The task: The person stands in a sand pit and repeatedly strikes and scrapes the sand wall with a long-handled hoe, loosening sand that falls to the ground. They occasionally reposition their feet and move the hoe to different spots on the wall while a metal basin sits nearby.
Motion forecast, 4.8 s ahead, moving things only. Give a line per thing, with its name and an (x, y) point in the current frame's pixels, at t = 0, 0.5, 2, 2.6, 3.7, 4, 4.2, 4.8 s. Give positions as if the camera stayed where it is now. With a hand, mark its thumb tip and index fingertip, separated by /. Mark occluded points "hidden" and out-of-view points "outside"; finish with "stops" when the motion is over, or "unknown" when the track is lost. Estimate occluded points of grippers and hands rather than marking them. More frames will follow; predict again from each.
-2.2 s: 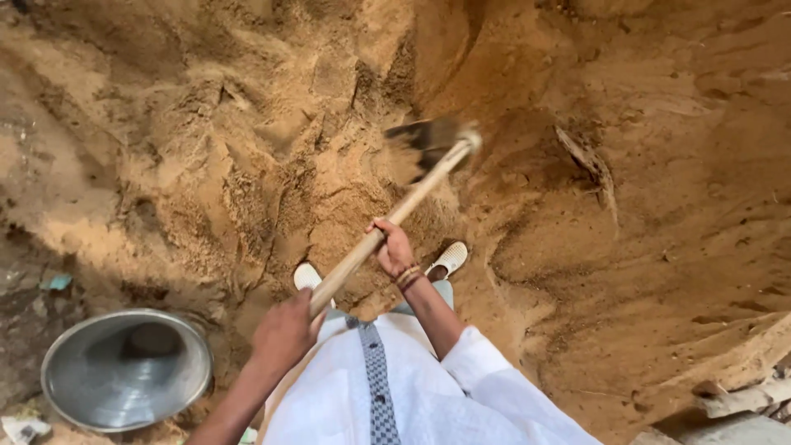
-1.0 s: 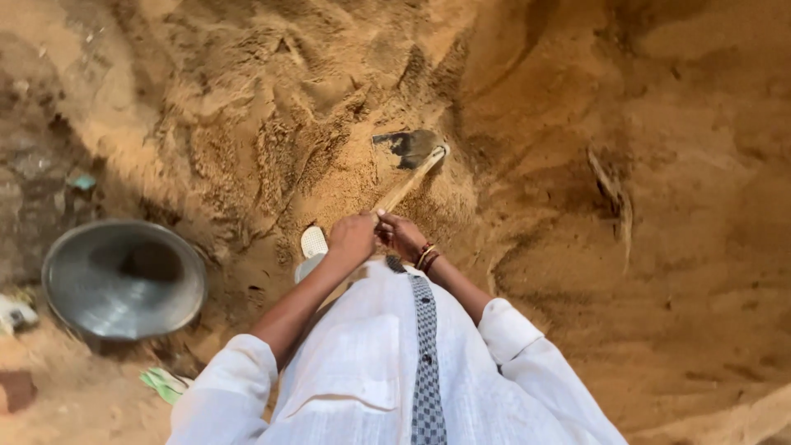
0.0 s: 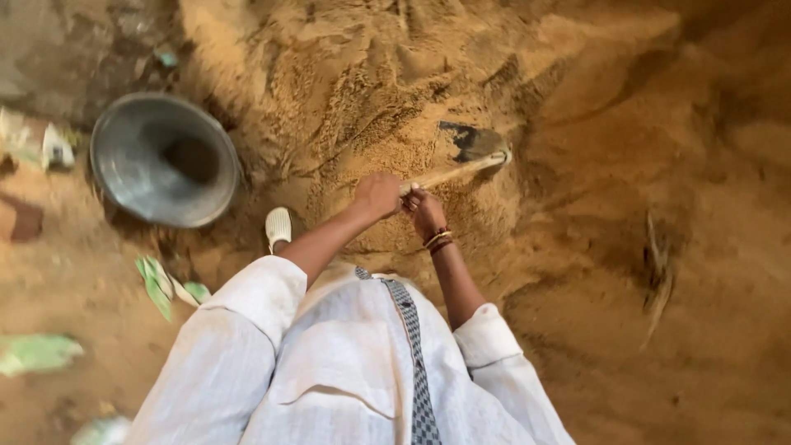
long wooden-handled hoe: (454, 172) (408, 193) (292, 279) (273, 258) (321, 270) (345, 173) (340, 132) (287, 218)
left hand: (391, 197)/(384, 195) (327, 242)/(319, 239) (262, 334)/(255, 342) (256, 302)/(253, 314) (326, 298)/(322, 306) (342, 206)/(333, 192) (326, 203)/(320, 202) (283, 285)/(285, 297)
right hand: (415, 182)/(412, 189) (330, 228)/(330, 233) (282, 363)/(287, 353) (256, 313)/(250, 317) (308, 439)/(322, 423) (299, 333)/(310, 321) (293, 245)/(306, 236) (266, 295)/(270, 299)

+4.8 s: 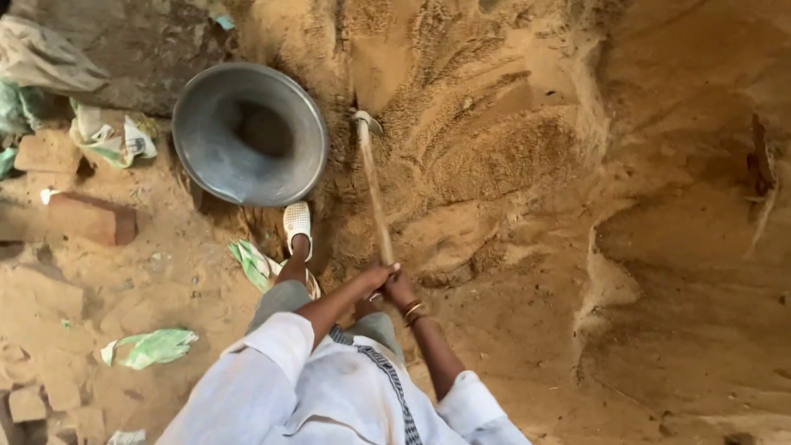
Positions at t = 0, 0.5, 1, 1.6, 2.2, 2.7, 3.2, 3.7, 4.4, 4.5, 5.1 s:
long wooden-handled hoe: (374, 192) (375, 193) (372, 185) (379, 192) (368, 202) (368, 202) (368, 202) (368, 202) (368, 205) (367, 206) (354, 228)
round metal basin: (250, 135) (250, 135) (249, 143) (257, 172) (333, 267) (371, 382) (382, 408) (364, 396) stops
left hand: (399, 260)/(400, 271) (349, 259)/(342, 257) (313, 132)/(319, 120) (279, 186)/(275, 188) (331, 311)/(343, 311) (324, 390)/(342, 381) (259, 337)/(270, 321) (288, 351)/(298, 335) (283, 279)/(285, 271) (279, 273)/(278, 264) (270, 288)/(269, 279)
right hand: (380, 272)/(381, 275) (386, 274)/(396, 261) (382, 271)/(393, 263) (385, 268)/(394, 259) (332, 348)/(367, 322) outside outside/(322, 439) (360, 430)/(373, 431) (379, 292)/(396, 282) (369, 287)/(384, 280) (334, 317)/(345, 313)

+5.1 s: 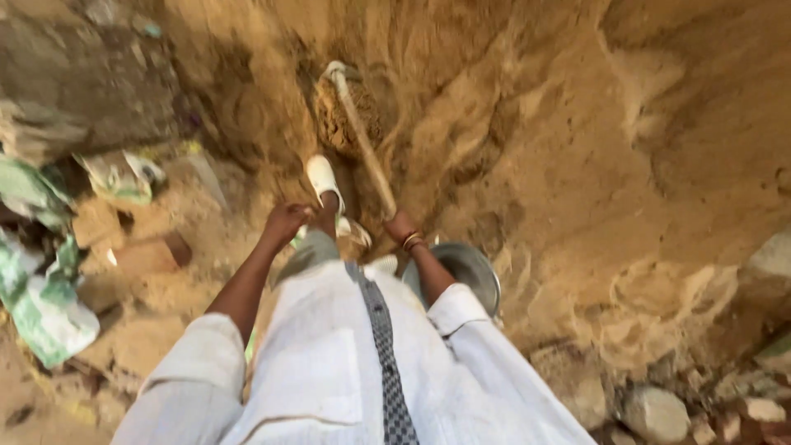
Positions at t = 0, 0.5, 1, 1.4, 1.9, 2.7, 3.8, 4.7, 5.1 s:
long wooden-handled hoe: (363, 140) (413, 211) (400, 194) (433, 274) (451, 308) (425, 113) (450, 285) (499, 174) (422, 234)
left hand: (308, 206)/(305, 203) (385, 254)/(386, 250) (396, 221)/(400, 242) (446, 247)/(442, 256) (477, 286)/(474, 294) (445, 172)/(442, 178) (464, 270)/(462, 276) (515, 214)/(513, 221) (427, 296)/(424, 297)
right hand: (384, 216)/(394, 211) (432, 279)/(439, 290) (407, 230)/(404, 242) (485, 418)/(494, 396) outside (422, 195)/(426, 194) (486, 435)/(500, 415) (497, 270)/(509, 263) (402, 316)/(404, 309)

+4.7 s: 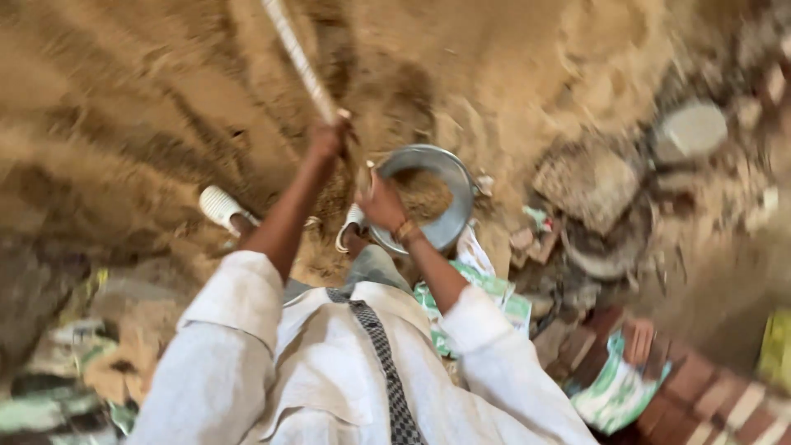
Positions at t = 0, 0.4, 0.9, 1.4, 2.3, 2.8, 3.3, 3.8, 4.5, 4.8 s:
long wooden-handled hoe: (311, 80) (308, 186) (289, 187) (395, 235) (217, 196) (157, 187) outside outside outside outside
left hand: (342, 117)/(348, 124) (346, 247)/(349, 247) (334, 215)/(341, 221) (394, 200)/(393, 208) (193, 168)/(199, 174) (153, 164)/(162, 169) outside outside outside outside
right hand: (353, 195)/(363, 174) (345, 276)/(344, 269) (320, 239)/(321, 246) (484, 397)/(491, 372) (402, 227)/(399, 208) (317, 169)/(315, 150) outside outside outside outside

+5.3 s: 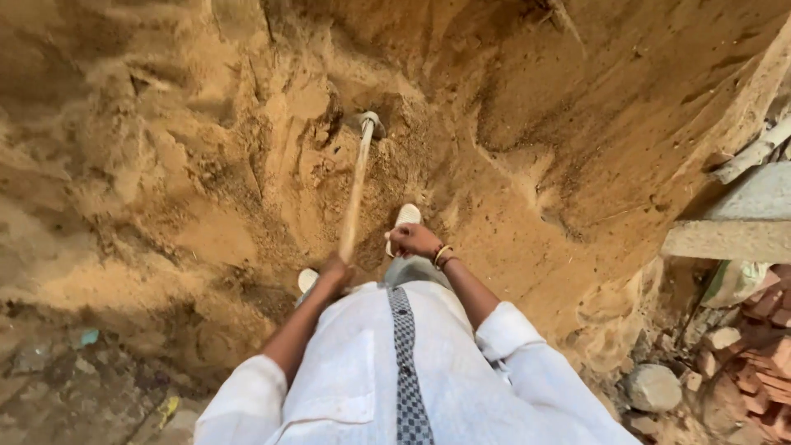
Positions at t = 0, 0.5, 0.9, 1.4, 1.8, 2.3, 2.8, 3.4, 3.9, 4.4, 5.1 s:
long wooden-handled hoe: (357, 188) (356, 198) (360, 191) (347, 191) (335, 217) (384, 168) (427, 124) (382, 195) (359, 234) outside (335, 167)
left hand: (353, 266)/(345, 260) (320, 282)/(311, 270) (336, 263)/(323, 249) (323, 267)/(309, 262) (289, 293)/(278, 285) (315, 270)/(296, 263) (411, 201)/(398, 198) (356, 278)/(347, 270) (307, 338)/(294, 325) (338, 176)/(321, 167) (376, 247)/(376, 248)
right hand: (386, 235)/(388, 243) (391, 208)/(395, 216) (433, 183)/(436, 194) (363, 189)/(369, 201) (341, 212)/(337, 209) (381, 158)/(381, 159) (402, 157)/(399, 163) (365, 211)/(362, 214) (345, 232)/(346, 236) (326, 49)/(327, 59) (343, 225)/(346, 232)

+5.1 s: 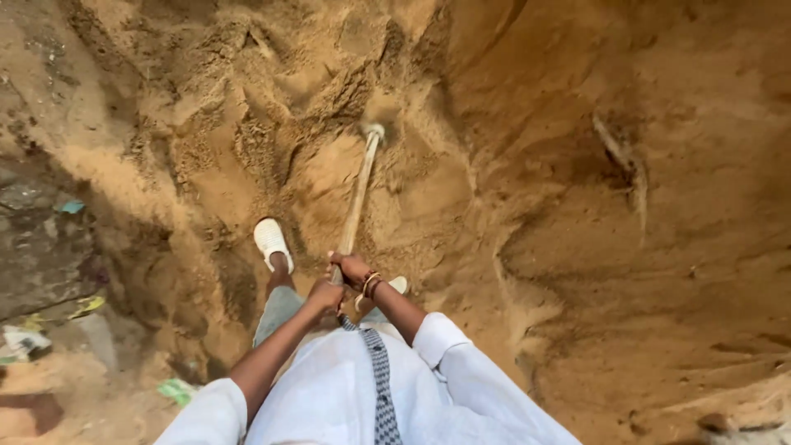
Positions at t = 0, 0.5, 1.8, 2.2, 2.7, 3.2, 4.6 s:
long wooden-handled hoe: (358, 198) (345, 206) (421, 155) (433, 149) (378, 209) (386, 202) (392, 276)
left hand: (348, 289)/(347, 291) (339, 297)/(333, 303) (326, 270)/(325, 254) (395, 224)/(394, 211) (372, 284)/(371, 293) (348, 265)/(345, 276) (403, 287)/(401, 297)
right hand: (331, 252)/(330, 259) (316, 248)/(316, 259) (380, 176)/(378, 183) (392, 204)/(391, 212) (355, 253)/(355, 261) (371, 249)/(369, 255) (431, 396)/(444, 374)

